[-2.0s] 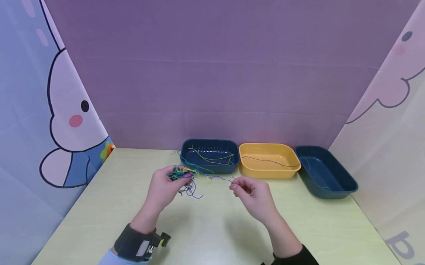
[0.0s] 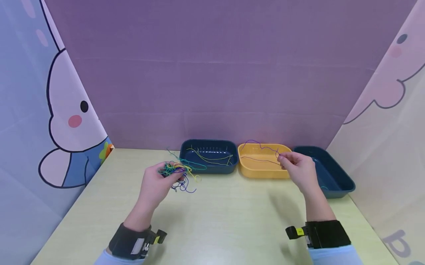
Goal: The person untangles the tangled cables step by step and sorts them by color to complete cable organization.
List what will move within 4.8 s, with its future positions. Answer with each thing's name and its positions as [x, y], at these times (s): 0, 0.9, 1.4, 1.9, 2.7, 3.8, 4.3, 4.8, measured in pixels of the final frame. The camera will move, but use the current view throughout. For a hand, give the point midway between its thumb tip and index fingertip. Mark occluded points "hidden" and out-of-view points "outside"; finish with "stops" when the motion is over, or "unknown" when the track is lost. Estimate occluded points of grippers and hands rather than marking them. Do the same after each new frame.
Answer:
tangled bundle of colored cables: [177, 174] [178, 174] [178, 174] [178, 175] [180, 175] [187, 179] [196, 186] [196, 186]
purple cable: [267, 148] [262, 151] [261, 160] [257, 166] stops
green cable: [189, 161] [189, 163] [190, 163] [191, 163] [193, 164] [201, 170] [210, 178] [216, 180]
left hand: [183, 168] [183, 168] [183, 168] [184, 168] [186, 170] [194, 174] [203, 181] [204, 181]
right hand: [273, 155] [268, 154] [266, 158] [267, 155] [261, 153] [235, 175] [223, 183] [228, 183]

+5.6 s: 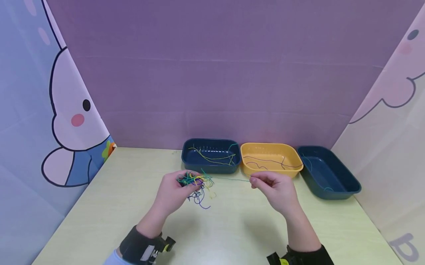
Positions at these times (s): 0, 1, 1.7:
tangled bundle of colored cables: [193, 183] [172, 170] [176, 172]
green cable: [232, 180] [271, 159] [272, 158]
left hand: [199, 177] [179, 164] [183, 166]
right hand: [248, 176] [276, 165] [275, 165]

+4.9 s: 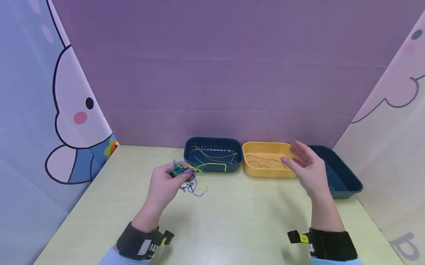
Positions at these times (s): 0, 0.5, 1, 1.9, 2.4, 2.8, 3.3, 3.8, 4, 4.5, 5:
tangled bundle of colored cables: [184, 174] [187, 175] [191, 177] [202, 185] [199, 183] [195, 180] [192, 179] [190, 180] [190, 180] [188, 177] [194, 181]
yellow cable: [212, 163] [216, 166] [221, 170] [228, 181] [229, 179] [230, 176] [231, 175] [231, 174] [231, 174] [218, 172] [224, 176]
left hand: [191, 168] [194, 170] [198, 172] [207, 181] [205, 179] [201, 177] [199, 175] [198, 176] [198, 175] [196, 172] [200, 178]
right hand: [283, 149] [262, 161] [244, 170] [230, 179] [234, 178] [239, 177] [244, 175] [245, 175] [244, 175] [247, 175] [239, 181]

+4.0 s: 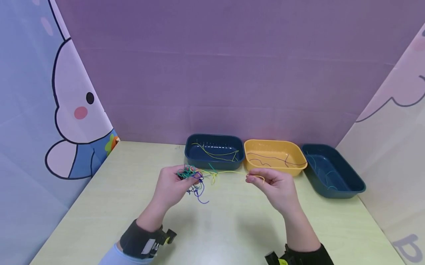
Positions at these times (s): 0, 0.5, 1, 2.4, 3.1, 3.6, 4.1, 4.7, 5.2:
tangled bundle of colored cables: [191, 177] [188, 175] [194, 179] [182, 172] [183, 174] [186, 180] [183, 180] [179, 177] [179, 176]
yellow cable: [232, 172] [220, 170] [226, 174] [217, 164] [223, 160] [220, 184] [220, 184] [218, 183] [215, 184]
yellow cable: hidden hidden [237, 186] [230, 179] [236, 172] [240, 169] stops
left hand: [199, 173] [197, 170] [201, 176] [190, 169] [190, 171] [192, 181] [190, 180] [187, 175] [185, 170]
right hand: [246, 174] [248, 174] [241, 180] [242, 184] [259, 176] [267, 166] [271, 164] stops

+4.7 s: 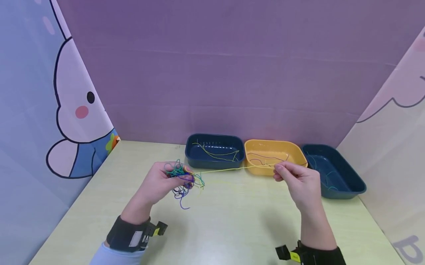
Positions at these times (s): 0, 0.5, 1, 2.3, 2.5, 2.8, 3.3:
tangled bundle of colored cables: [181, 177] [181, 176] [172, 165] [162, 161] [162, 161] [162, 161] hidden
yellow cable: [219, 183] [216, 184] [210, 161] [199, 156] [199, 156] [199, 156] hidden
yellow cable: [240, 168] [241, 168] [246, 160] [257, 154] [257, 154] [254, 152] hidden
left hand: [189, 174] [187, 170] [176, 159] [169, 155] stops
right hand: [271, 164] [273, 164] [282, 163] [291, 161] [291, 161] [285, 156] unknown

